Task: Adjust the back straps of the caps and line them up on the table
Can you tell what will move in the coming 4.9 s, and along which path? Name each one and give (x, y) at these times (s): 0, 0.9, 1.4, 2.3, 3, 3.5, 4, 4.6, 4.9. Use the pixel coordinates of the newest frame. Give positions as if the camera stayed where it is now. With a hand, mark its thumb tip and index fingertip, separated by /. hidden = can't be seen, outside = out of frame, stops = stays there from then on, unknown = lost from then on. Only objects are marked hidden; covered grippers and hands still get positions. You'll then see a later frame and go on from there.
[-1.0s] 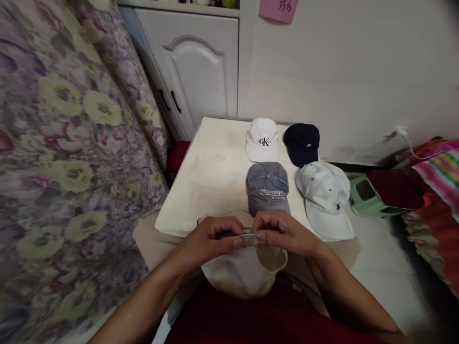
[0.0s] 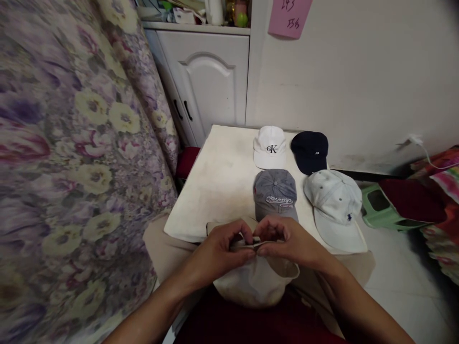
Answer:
left hand: (254, 255)/(249, 248) (257, 242)/(252, 251) (253, 234)/(238, 253) (250, 232)/(244, 246) (257, 259)/(260, 249) (254, 255)/(255, 245) (256, 257)/(258, 249) (252, 244)/(251, 259) (253, 253)/(250, 263)
right hand: (255, 254)/(256, 240) (260, 250)/(257, 237) (260, 250)/(258, 238) (264, 251)/(256, 236) (263, 255)/(255, 236) (259, 250)/(253, 232) (262, 251)/(253, 236) (263, 249)/(257, 238) (253, 260)/(257, 249)

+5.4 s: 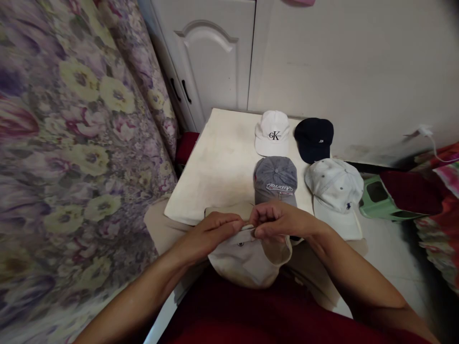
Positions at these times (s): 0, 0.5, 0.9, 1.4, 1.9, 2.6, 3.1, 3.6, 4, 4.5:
left hand: (245, 223)/(234, 244) (240, 233)/(247, 225) (241, 231)/(245, 225) (241, 219)/(239, 220) (249, 232)/(243, 221) (246, 235)/(243, 224) (249, 236)/(244, 226) (255, 239)/(246, 228) (257, 238)/(248, 234) (257, 233)/(247, 233)
right hand: (253, 236)/(255, 233) (253, 231)/(254, 232) (252, 228)/(252, 230) (243, 238)/(242, 226) (245, 231)/(239, 220) (249, 232)/(250, 230) (250, 235)/(254, 231) (245, 241)/(256, 229) (245, 242)/(260, 230) (247, 239)/(263, 229)

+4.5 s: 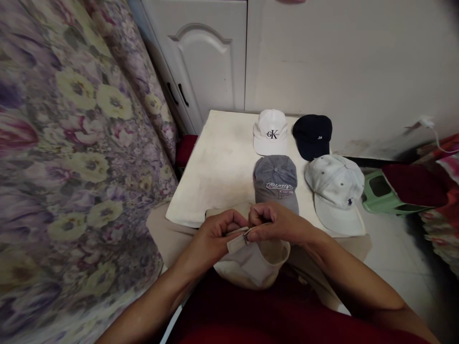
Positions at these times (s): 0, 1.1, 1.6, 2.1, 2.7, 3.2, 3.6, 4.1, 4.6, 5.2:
beige baseball cap: (250, 260) (252, 258) (247, 255) (248, 258) (249, 258) (243, 253) (239, 241) (237, 231) (245, 247) (246, 245)
left hand: (256, 234)/(247, 234) (253, 239)/(249, 235) (244, 223)/(243, 225) (250, 228)/(245, 239) (253, 235)/(247, 245) (241, 225)/(231, 236) (227, 206)/(223, 213) (218, 205)/(208, 209) (245, 219)/(238, 232) (245, 227)/(243, 228)
right hand: (247, 240)/(262, 230) (248, 239)/(262, 229) (249, 229)/(257, 228) (252, 230)/(255, 224) (250, 235)/(255, 233) (264, 223)/(268, 229) (266, 194)/(269, 212) (267, 198)/(273, 210) (243, 233)/(248, 225) (247, 226)/(247, 219)

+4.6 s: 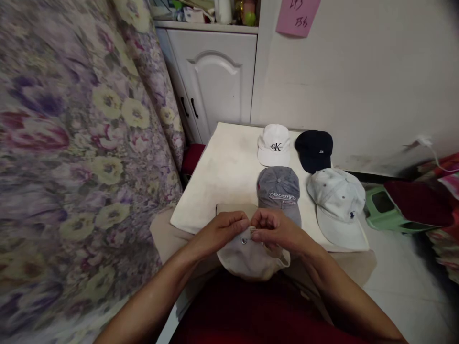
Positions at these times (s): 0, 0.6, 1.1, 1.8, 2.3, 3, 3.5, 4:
left hand: (252, 224)/(244, 236) (251, 232)/(249, 233) (250, 224)/(252, 218) (248, 218)/(250, 213) stops
right hand: (249, 237)/(254, 231) (253, 231)/(253, 224) (251, 230)/(252, 231) (251, 229)/(253, 229) (251, 224)/(254, 225) (254, 222)/(254, 223) (255, 223)/(254, 224) (248, 223)/(253, 223)

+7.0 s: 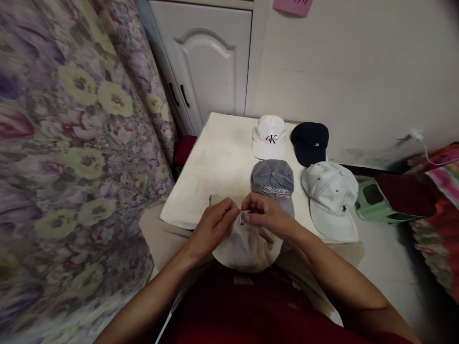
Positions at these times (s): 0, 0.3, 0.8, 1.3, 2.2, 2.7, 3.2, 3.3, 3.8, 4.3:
beige baseball cap: (246, 243) (245, 242) (246, 240) (248, 242) (243, 239) (245, 241) (242, 237) (239, 235) (236, 233) (227, 217)
left hand: (240, 208)/(235, 221) (237, 207)/(233, 219) (237, 207)/(232, 220) (241, 222)/(240, 215) (234, 209)/(231, 220) (241, 219)/(239, 225) (237, 212)/(234, 217) (232, 208)/(229, 214) (208, 201)/(220, 203) (197, 179)/(206, 173)
right hand: (242, 220)/(244, 213) (242, 224)/(243, 212) (244, 219)/(242, 211) (243, 224)/(241, 207) (244, 220)/(240, 214) (244, 222)/(243, 212) (244, 206)/(247, 208) (248, 205)/(251, 207) (253, 175)/(250, 174) (260, 181)/(251, 171)

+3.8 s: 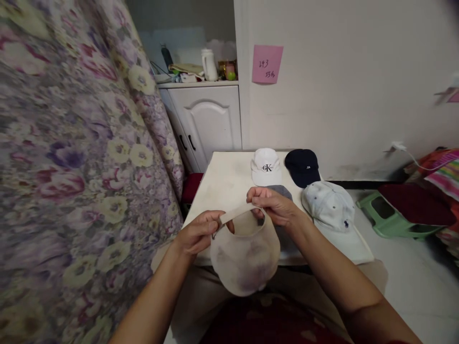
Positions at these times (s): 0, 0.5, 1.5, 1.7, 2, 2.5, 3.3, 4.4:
beige baseball cap: (245, 251) (236, 240) (229, 238) (231, 238) (224, 238) (225, 182) (234, 180) (235, 189)
left hand: (220, 226)/(230, 228) (211, 210)/(217, 205) (198, 213)/(214, 209) (207, 238)/(212, 233) (206, 242)/(208, 225) (211, 186)/(209, 180) (222, 183)/(221, 178) (223, 201)/(219, 194)
right hand: (252, 202)/(251, 201) (261, 206)/(253, 198) (256, 216)/(250, 213) (253, 213)/(249, 211) (250, 215)/(242, 216) (239, 259)/(238, 260) stops

